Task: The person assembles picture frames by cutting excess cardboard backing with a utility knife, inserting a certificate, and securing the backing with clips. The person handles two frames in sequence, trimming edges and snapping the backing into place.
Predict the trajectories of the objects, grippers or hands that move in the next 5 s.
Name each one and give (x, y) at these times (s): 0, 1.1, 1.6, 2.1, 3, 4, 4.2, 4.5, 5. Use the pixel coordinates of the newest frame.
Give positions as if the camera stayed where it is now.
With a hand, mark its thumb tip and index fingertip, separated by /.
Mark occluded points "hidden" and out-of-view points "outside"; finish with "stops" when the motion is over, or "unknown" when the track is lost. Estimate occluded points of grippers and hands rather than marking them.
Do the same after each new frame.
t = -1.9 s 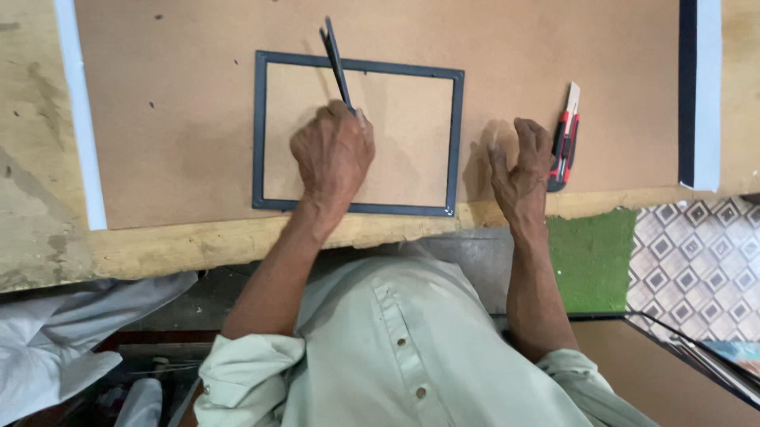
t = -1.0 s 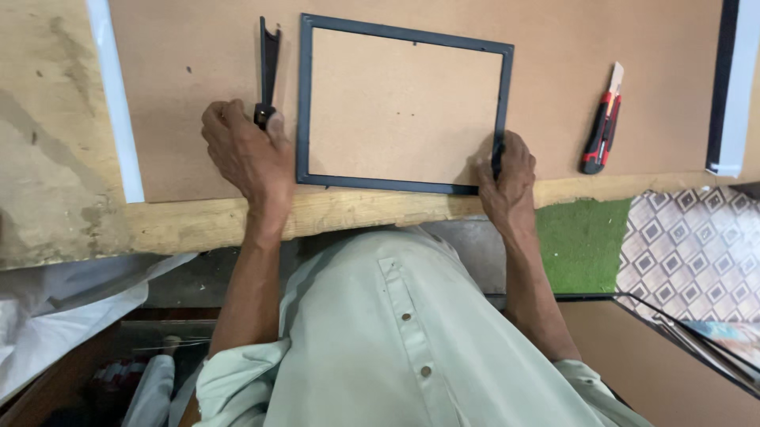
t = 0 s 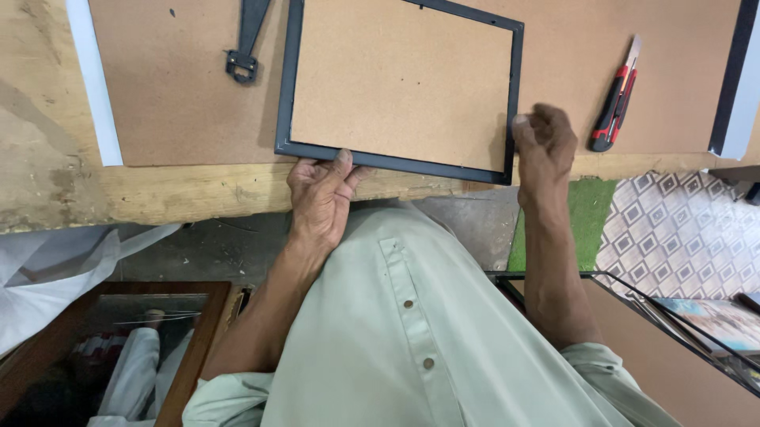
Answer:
black plastic easel stand: (249, 30) (249, 30) (250, 16) outside outside outside outside outside outside
brown backing board: (404, 84) hidden outside outside outside outside outside outside outside
left hand: (346, 154)/(343, 146) (358, 159)/(364, 177) (265, 80)/(229, 59) (360, 98)/(342, 53) outside outside outside outside outside
right hand: (510, 119)/(515, 105) outside (376, 18)/outside (362, 56)/(358, 17) outside outside outside outside outside

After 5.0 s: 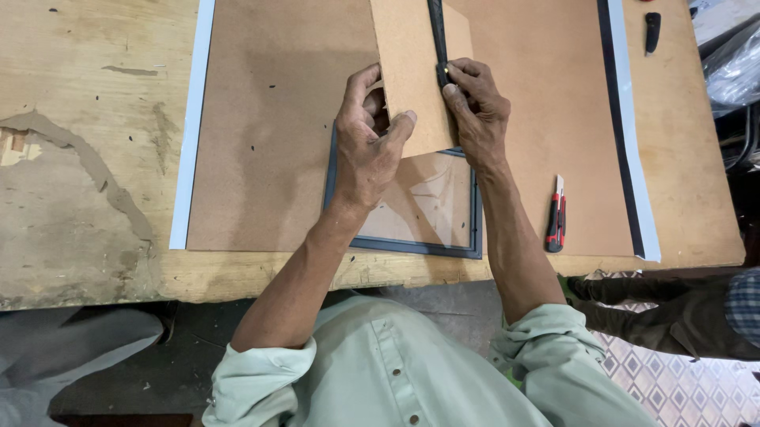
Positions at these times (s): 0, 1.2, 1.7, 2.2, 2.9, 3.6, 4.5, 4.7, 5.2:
black plastic easel stand: (438, 33) (445, 36) (439, 37) (428, 41) (388, 94) (353, 121) hidden hidden hidden
brown backing board: (426, 69) (432, 76) (426, 76) (417, 79) (387, 126) (378, 148) (276, 151) (284, 157) (266, 152)
left hand: (407, 114)/(389, 70) (412, 125)/(394, 79) (398, 133)/(379, 83) (362, 137)/(340, 97) (325, 179)/(303, 147) (365, 210)/(366, 147) (271, 223)/(265, 182) (276, 229)/(280, 191) (269, 228)/(273, 191)
right hand: (447, 89)/(446, 69) (450, 94)/(451, 74) (445, 98)/(442, 73) (494, 79)/(520, 50) (435, 174)/(431, 170) (395, 202)/(403, 203) (360, 150)/(376, 91) (319, 182)/(352, 89) (301, 180)/(331, 91)

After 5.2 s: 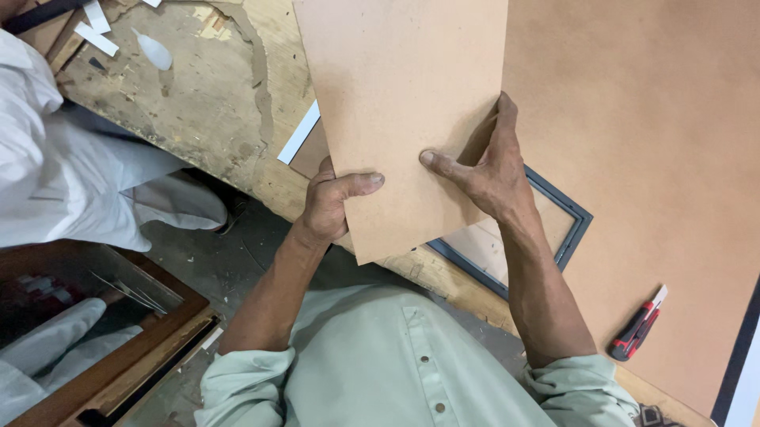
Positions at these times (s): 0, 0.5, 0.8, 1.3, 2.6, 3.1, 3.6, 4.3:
brown backing board: (406, 116) (396, 113) (377, 125) (368, 138) (345, 144) (438, 193) (430, 225) (491, 363)
left hand: (372, 183)/(391, 153) (364, 176)/(376, 147) (354, 187)/(358, 134) (341, 165)/(337, 127) (326, 190)/(332, 181) (407, 235)/(408, 217) (442, 283)/(442, 253) outside/(456, 336)
right hand: (421, 156)/(490, 89) (423, 131)/(463, 102) (408, 137)/(442, 107) (386, 134)/(416, 104) (400, 8)/(386, 24) (497, 189)/(509, 142) (499, 407)/(500, 280) (521, 423)/(511, 386)

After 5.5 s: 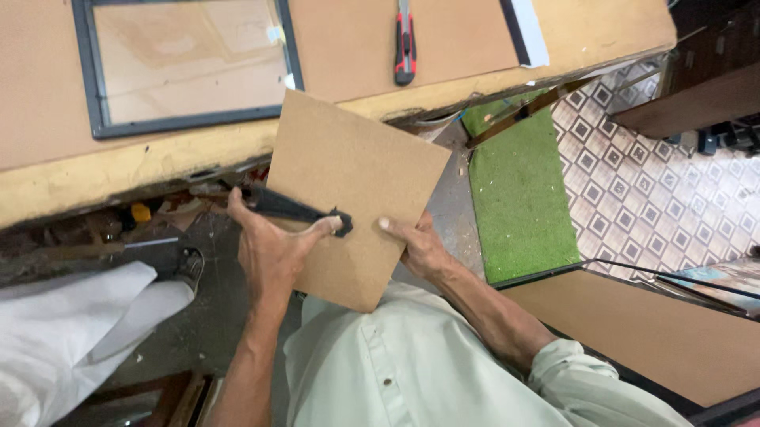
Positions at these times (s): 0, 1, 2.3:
black plastic easel stand: (297, 210) (261, 253) (276, 208)
brown backing board: (347, 199) (324, 207) (320, 210)
left hand: (336, 220)/(231, 189) (314, 263)/(189, 241) (315, 215)/(200, 192)
right hand: (383, 223)/(378, 200) (350, 268)/(349, 243) (348, 226)/(343, 184)

